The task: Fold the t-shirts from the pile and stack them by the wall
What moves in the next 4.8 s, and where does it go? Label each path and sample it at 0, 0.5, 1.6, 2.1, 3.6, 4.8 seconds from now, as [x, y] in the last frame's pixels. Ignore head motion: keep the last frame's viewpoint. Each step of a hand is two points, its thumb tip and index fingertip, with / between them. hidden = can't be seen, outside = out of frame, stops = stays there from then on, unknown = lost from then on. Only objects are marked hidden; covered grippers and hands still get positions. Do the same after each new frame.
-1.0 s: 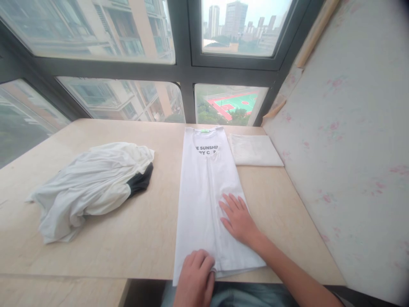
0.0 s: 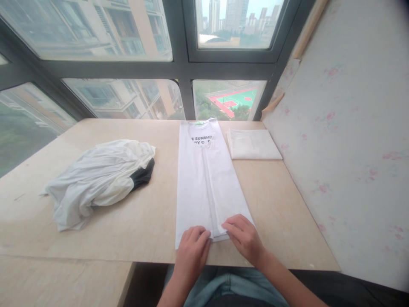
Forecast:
white t-shirt with black lettering: [207, 179] [207, 178] [210, 202] [207, 183] [205, 181] [209, 219]
left hand: [207, 238]/[211, 235] [208, 242]/[213, 236] [173, 269]/[178, 254] [181, 174]/[180, 168] [194, 208]/[194, 191] unknown
right hand: [229, 229]/[221, 227] [229, 239]/[222, 231] [265, 240]/[258, 235] [229, 166]/[227, 161] [223, 199]/[219, 186] [268, 246]/[260, 237]

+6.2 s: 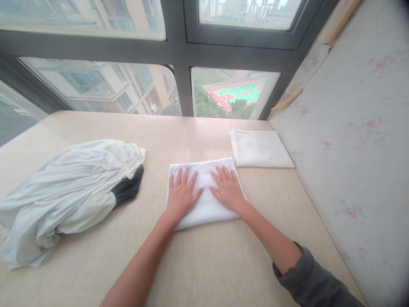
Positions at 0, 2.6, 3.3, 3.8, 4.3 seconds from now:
white t-shirt with black lettering: [204, 194] [239, 226] [259, 147] [257, 146] [262, 148]
left hand: [202, 189]/[198, 173] [207, 225]/[198, 220] [239, 146]/[233, 138] [241, 154]/[241, 145] [220, 192]/[219, 178]
right hand: [210, 187]/[210, 174] [282, 212]/[274, 208] [287, 142]/[285, 141] [273, 150]/[276, 145] [273, 183]/[278, 173]

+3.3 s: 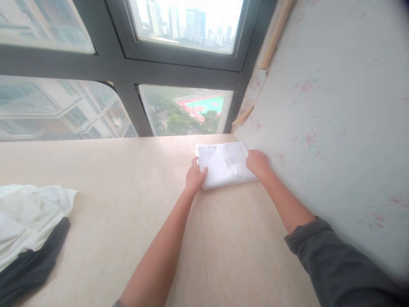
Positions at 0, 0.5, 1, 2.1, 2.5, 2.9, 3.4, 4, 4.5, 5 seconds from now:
white t-shirt with cartoon bear print: [22, 217] [22, 217] [22, 217] outside hidden hidden outside outside outside outside
left hand: [206, 168]/[199, 158] [208, 177]/[207, 166] [187, 231]/[186, 212] outside unknown
right hand: [251, 157]/[249, 155] [241, 165]/[243, 159] [245, 203]/[248, 191] [245, 211]/[244, 199] [244, 210]/[243, 199] [245, 210]/[242, 200] [237, 219]/[232, 208] [230, 261]/[224, 256] [268, 250]/[261, 243] [284, 264]/[275, 240]

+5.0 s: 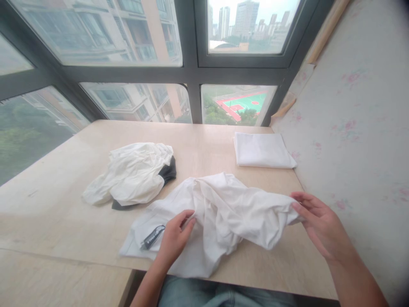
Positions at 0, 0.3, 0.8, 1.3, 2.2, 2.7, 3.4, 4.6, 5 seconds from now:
white t-shirt with cartoon bear print: [211, 220] [235, 221] [227, 235] [224, 236] [224, 234] [245, 221] [255, 236] [208, 175] [211, 199]
left hand: [195, 219]/[196, 216] [207, 218]/[207, 218] [196, 221]/[196, 209] [203, 200]/[201, 198] [172, 230]/[169, 234] [234, 252]/[237, 235] [212, 215]/[214, 199] [225, 206]/[246, 190] [217, 247]/[226, 225]
right hand: [293, 204]/[291, 196] [343, 187]/[362, 177] [228, 228]/[213, 221] [254, 241]/[248, 217] [263, 190]/[259, 178] [228, 236]/[220, 221] [267, 241]/[254, 235] [216, 222]/[208, 214] [262, 228]/[256, 225]

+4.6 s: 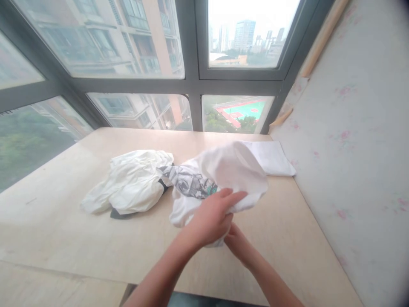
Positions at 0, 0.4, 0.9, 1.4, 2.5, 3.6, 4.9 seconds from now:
white t-shirt with cartoon bear print: [208, 183] [211, 209] [212, 216] [216, 211] [211, 216] [215, 218] hidden
left hand: [225, 215]/[246, 199] [217, 260]/[226, 236] [177, 225]/[179, 216] [191, 222]/[193, 211] [154, 230]/[145, 227] [142, 228]/[140, 229] unknown
right hand: [216, 232]/[208, 223] [263, 239]/[257, 235] [262, 198]/[260, 191] [283, 219]/[277, 210] [296, 218]/[290, 216] [317, 219]/[310, 213] unknown

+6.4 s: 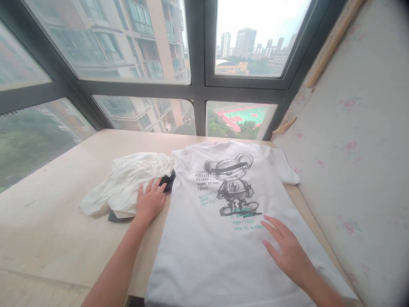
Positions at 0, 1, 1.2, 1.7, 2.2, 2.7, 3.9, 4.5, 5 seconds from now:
white t-shirt with cartoon bear print: [233, 213] [227, 203] [227, 200] [231, 199] [227, 199] [227, 199] [224, 195] [225, 198] [226, 203]
left hand: [164, 192]/[167, 184] [168, 173]/[168, 170] [171, 172]/[169, 178] [172, 155]/[169, 157] [170, 155]/[166, 153] [172, 176]/[169, 171] [187, 172]/[188, 171] [188, 196]/[186, 185] [158, 243]/[159, 241]
right hand: [267, 241]/[261, 225] [220, 213]/[216, 209] [197, 161]/[194, 161] [193, 153]/[194, 148] [191, 152]/[192, 147] [191, 156]/[192, 152] [202, 143]/[199, 143] [184, 157]/[183, 152] [185, 157]/[183, 152]

